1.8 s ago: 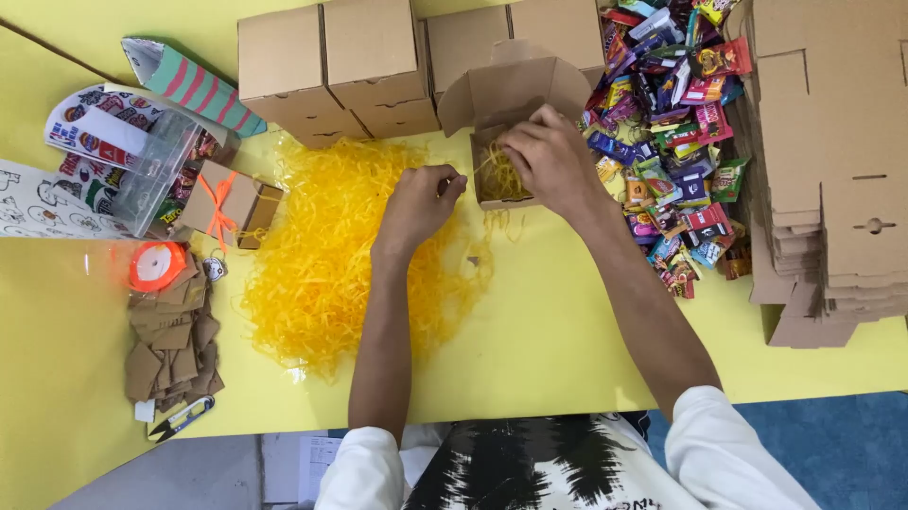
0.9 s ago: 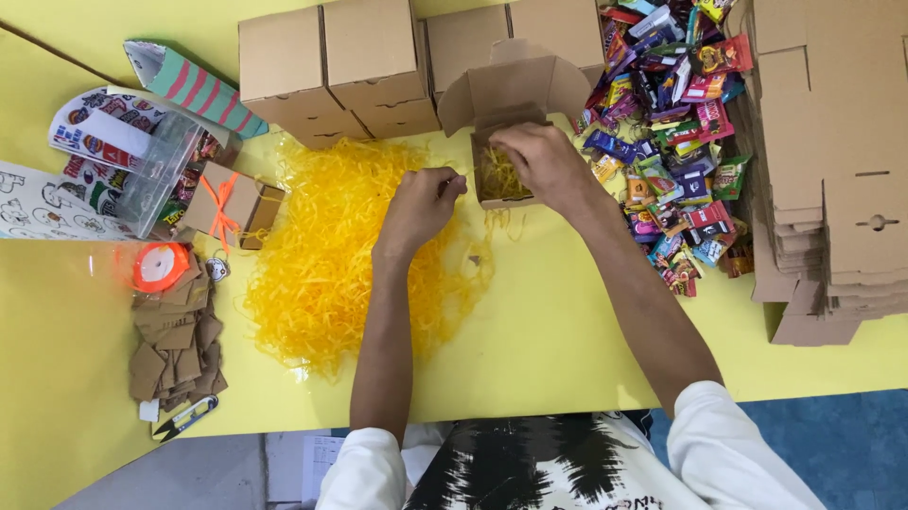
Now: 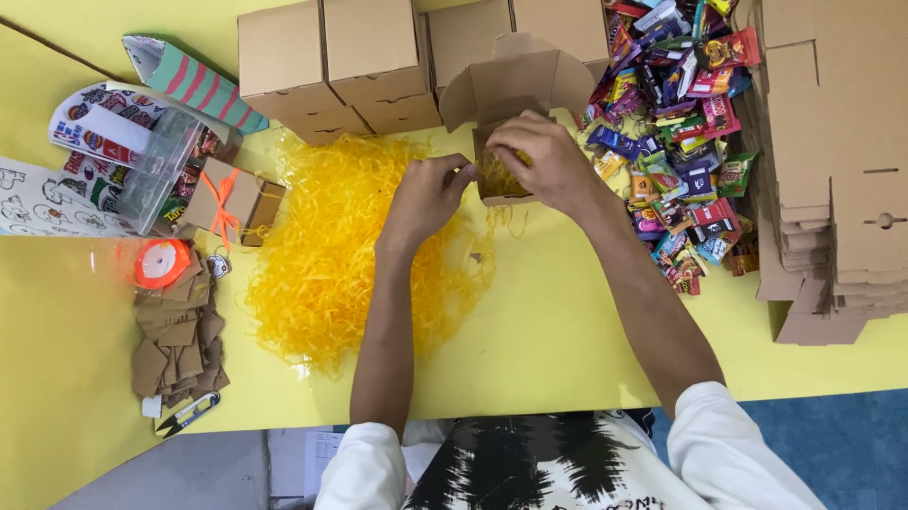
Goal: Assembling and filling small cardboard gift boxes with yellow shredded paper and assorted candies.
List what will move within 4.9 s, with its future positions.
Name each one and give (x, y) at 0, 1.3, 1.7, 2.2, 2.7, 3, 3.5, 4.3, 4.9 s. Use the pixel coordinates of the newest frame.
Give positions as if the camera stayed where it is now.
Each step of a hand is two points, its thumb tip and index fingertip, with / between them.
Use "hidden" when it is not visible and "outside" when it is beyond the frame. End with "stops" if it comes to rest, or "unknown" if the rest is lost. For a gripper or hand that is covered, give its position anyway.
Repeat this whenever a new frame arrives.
left hand: (470, 173)/(477, 180) (483, 167)/(481, 181) (477, 166)/(481, 178) (466, 170)/(470, 182) (475, 171)/(477, 182) (466, 174)/(468, 190) stops
right hand: (497, 148)/(482, 144) (501, 148)/(483, 147) (487, 155)/(473, 146) (519, 125)/(496, 119) (489, 160)/(476, 159) (498, 139)/(486, 137) (483, 157)/(472, 155) (492, 156)/(480, 154) (489, 150)/(481, 154)

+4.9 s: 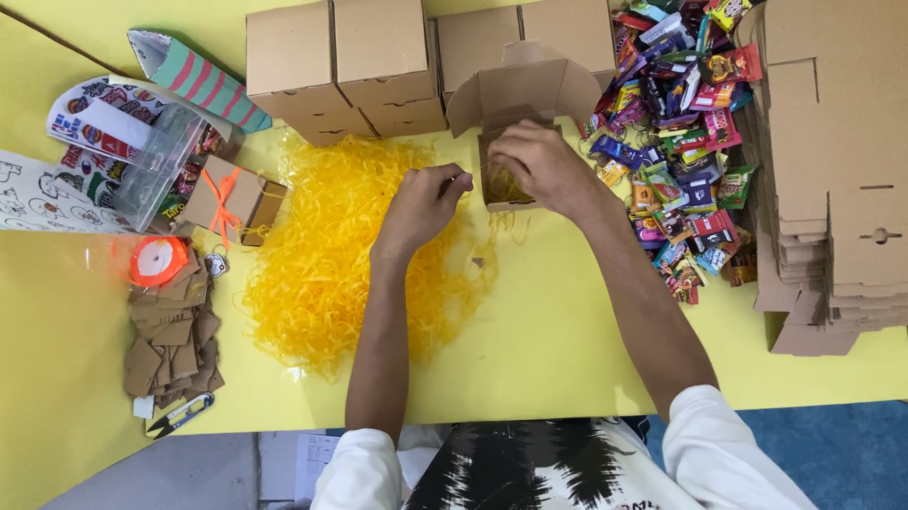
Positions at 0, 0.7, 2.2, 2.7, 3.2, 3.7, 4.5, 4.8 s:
yellow shredded paper strands: (484, 163) (484, 170) (417, 189) (435, 177) (439, 163) (453, 151) (438, 149) (394, 150)
left hand: (464, 180)/(468, 193) (482, 177)/(482, 189) (396, 177)/(407, 170) (413, 174)/(422, 178) (391, 161)/(404, 166) (394, 160)/(402, 159) (359, 149)/(368, 158) (367, 150)/(379, 158)
right hand: (495, 156)/(487, 160) (494, 173)/(478, 167) (432, 206)/(429, 209) (456, 184)/(454, 190) (484, 169)/(483, 179) (519, 137)/(518, 148) (513, 150)/(511, 152) (495, 154)/(489, 143)

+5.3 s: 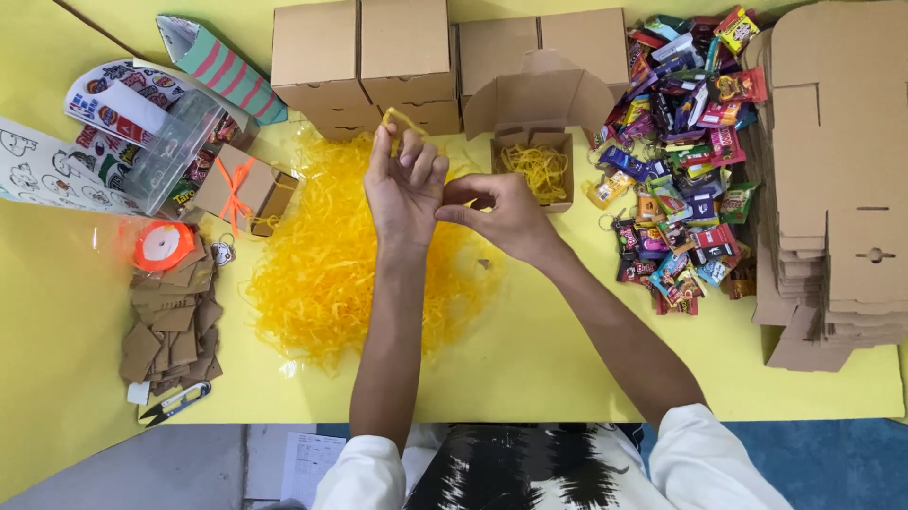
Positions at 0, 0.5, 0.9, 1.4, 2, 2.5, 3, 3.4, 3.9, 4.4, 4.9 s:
yellow shredded paper strands: (402, 119) (403, 115) (367, 110) (418, 158) (419, 157) (470, 171) (459, 156) (499, 171) (496, 154) (508, 164) (514, 171)
left hand: (382, 126)/(393, 126) (372, 129)/(379, 127) (367, 121)/(374, 117) (384, 123)/(391, 119) (373, 125)/(376, 124) (454, 157)/(445, 147) (373, 159)/(378, 149) (463, 162)/(471, 140) (458, 149)/(463, 160) (503, 175)/(508, 175) (494, 178)/(497, 189)
right hand: (435, 214)/(434, 195) (450, 188)/(439, 181) (445, 221)/(431, 215) (455, 195)/(449, 188) (485, 189)/(476, 189) (490, 181)/(480, 185) (548, 147)/(536, 153) (505, 166)/(499, 170) (522, 153)/(514, 161) (523, 163)/(504, 152) (533, 167)/(529, 165)

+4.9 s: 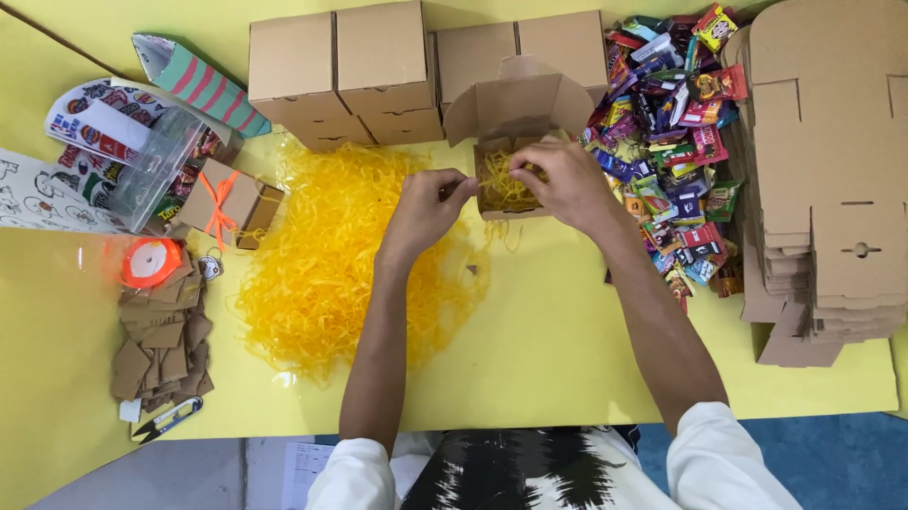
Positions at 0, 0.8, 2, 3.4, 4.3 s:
left hand: (475, 186)/(478, 196) (485, 191)/(490, 197) (469, 194)/(475, 198) (487, 182)/(494, 186) (484, 188)/(487, 190)
right hand: (514, 173)/(510, 171) (499, 187)/(488, 182) (524, 157)/(503, 149) (500, 180)/(484, 169) (511, 169)/(497, 164)

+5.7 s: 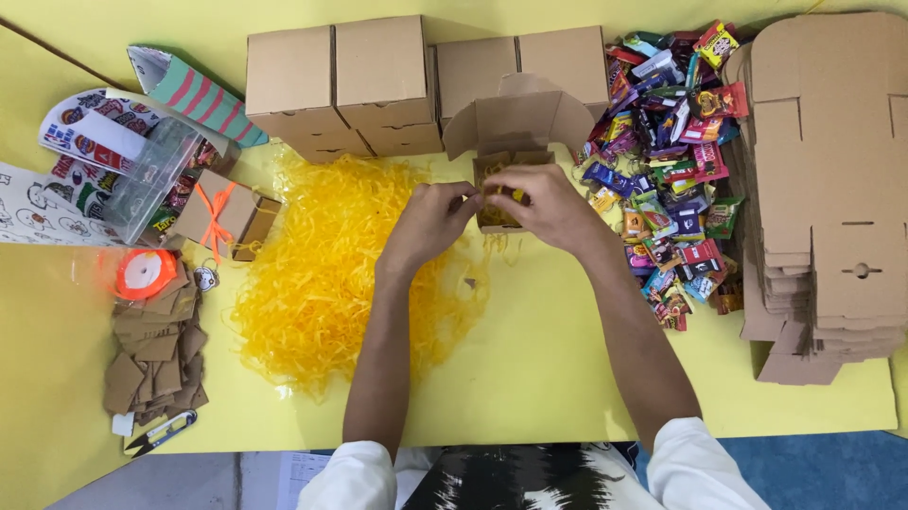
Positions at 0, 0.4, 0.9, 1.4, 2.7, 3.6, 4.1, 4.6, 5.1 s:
right hand: (492, 195)/(477, 184) (495, 190)/(482, 179) (513, 175)/(498, 163) (508, 181)/(494, 174) (503, 180)/(490, 172) (492, 192)/(476, 182) (498, 182)/(486, 170) (514, 176)/(502, 164) (504, 182)/(491, 178)

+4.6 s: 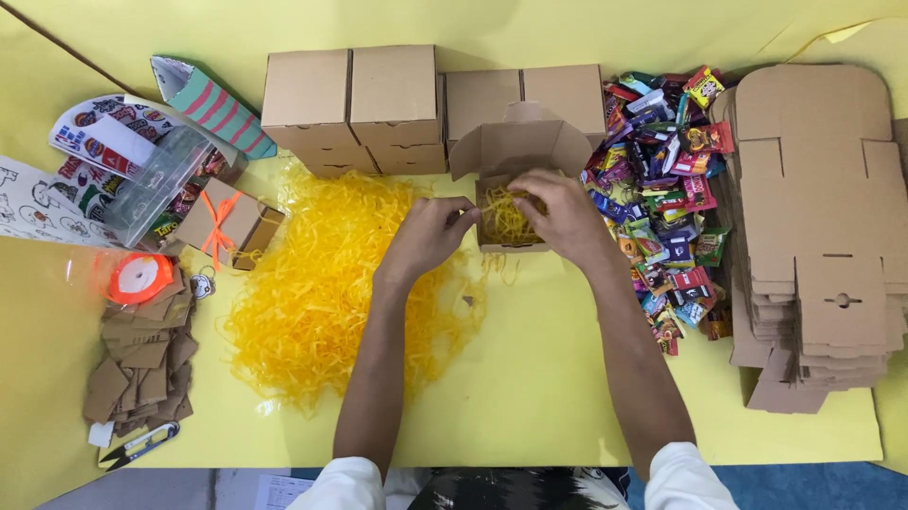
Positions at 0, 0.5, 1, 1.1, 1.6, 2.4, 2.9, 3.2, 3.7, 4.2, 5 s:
yellow shredded paper strands: (492, 203) (494, 206) (482, 211) (483, 210) (491, 196) (495, 206) (500, 198) (521, 196) hidden hidden hidden
left hand: (473, 221)/(478, 224) (478, 221)/(483, 224) (481, 224)/(484, 228) (477, 223)/(480, 228) (450, 214)/(459, 216) (470, 216)/(471, 220) (469, 215)/(474, 217) (506, 206)/(511, 208) (619, 206)/(629, 199) (622, 189)/(617, 179) (623, 186)/(618, 185)
right hand: (517, 201)/(506, 188) (507, 206)/(495, 202) (495, 217)/(478, 205) (499, 213)/(484, 203) (538, 200)/(517, 190) (521, 201)/(516, 201) (532, 202)/(527, 204) (529, 197)/(539, 200) (674, 163)/(671, 159) (694, 169)/(691, 162) (664, 178)/(657, 160)

